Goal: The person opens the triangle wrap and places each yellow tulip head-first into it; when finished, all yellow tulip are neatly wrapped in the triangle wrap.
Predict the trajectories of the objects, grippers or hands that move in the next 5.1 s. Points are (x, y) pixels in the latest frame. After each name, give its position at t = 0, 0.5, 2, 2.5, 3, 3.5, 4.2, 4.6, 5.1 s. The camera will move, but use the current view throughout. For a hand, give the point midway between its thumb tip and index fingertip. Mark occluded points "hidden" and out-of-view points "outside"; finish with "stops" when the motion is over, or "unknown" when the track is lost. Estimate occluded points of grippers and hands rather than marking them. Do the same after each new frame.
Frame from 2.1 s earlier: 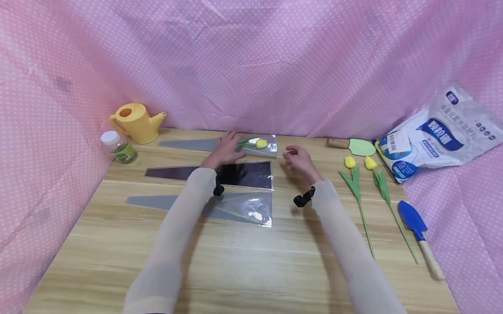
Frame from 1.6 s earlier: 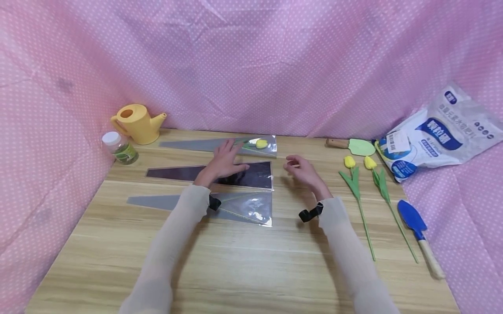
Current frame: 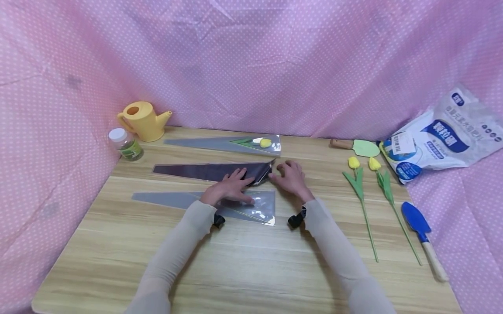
black triangular flower sleeve: (219, 172) (223, 173) stops
right hand: (272, 170) (279, 161) (283, 161) (281, 161) (280, 164) (272, 163) (275, 162) (279, 166) (281, 170)

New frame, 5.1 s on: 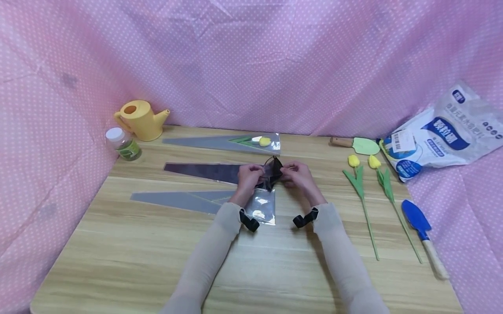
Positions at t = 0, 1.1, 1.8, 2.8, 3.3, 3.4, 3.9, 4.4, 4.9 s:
right hand: (280, 169) (283, 170) (320, 165) (365, 206) (366, 208) (365, 208) (358, 206) (355, 205) (348, 201)

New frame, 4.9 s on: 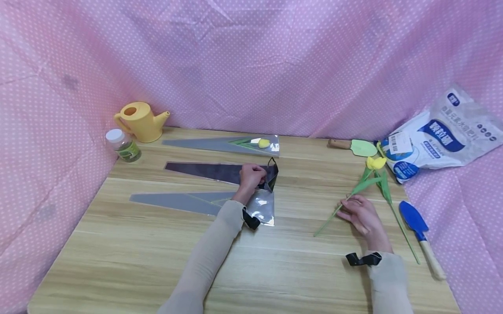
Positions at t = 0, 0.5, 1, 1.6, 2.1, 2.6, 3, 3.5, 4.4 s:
yellow tulip with green stem: (351, 194) (348, 193) (345, 189) (341, 177) (332, 165) (331, 167) (327, 166) (321, 165) (313, 165)
left hand: (264, 174) (264, 174) (265, 174) (265, 174) (264, 174) (265, 172) (270, 169) (274, 168) (277, 166)
right hand: (346, 202) (342, 197) (337, 190) (334, 177) (322, 164) (323, 165) (321, 165) (314, 163) (308, 162)

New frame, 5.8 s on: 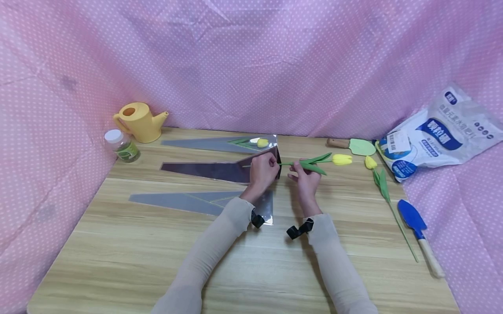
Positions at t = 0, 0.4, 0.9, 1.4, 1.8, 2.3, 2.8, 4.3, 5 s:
yellow tulip with green stem: (290, 164) (287, 167) (286, 163) (283, 164) (278, 165) (279, 163) (271, 165) (262, 165) (260, 165)

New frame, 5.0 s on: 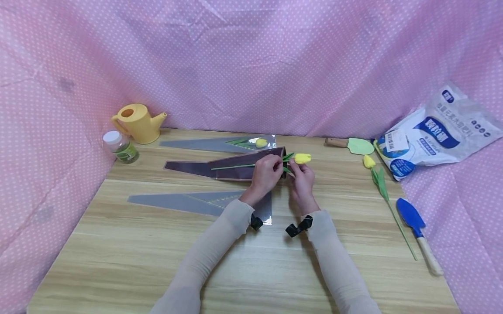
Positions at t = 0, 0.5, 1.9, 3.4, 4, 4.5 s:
yellow tulip with green stem: (259, 165) (255, 165) (262, 169) (252, 172) (241, 173) (233, 172)
left hand: (280, 164) (283, 163) (272, 167) stops
right hand: (290, 159) (287, 159) (294, 161) (302, 167) (294, 167) (286, 167)

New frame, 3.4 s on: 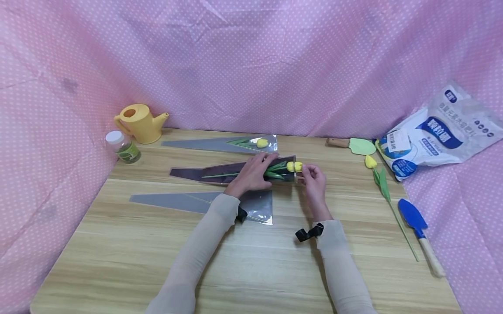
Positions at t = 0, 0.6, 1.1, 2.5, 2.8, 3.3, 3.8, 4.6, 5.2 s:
black triangular flower sleeve: (232, 173) (231, 172) (228, 172) (217, 165) stops
yellow tulip with green stem: (252, 172) (242, 172) (234, 172) (220, 163) stops
left hand: (274, 169) (273, 168) (271, 168) (253, 170) (252, 170) (240, 172) (241, 186) (245, 205) (245, 210)
right hand: (303, 167) (295, 167) (287, 167) (272, 176) (272, 175) (282, 182) (275, 200) (270, 209) (265, 205)

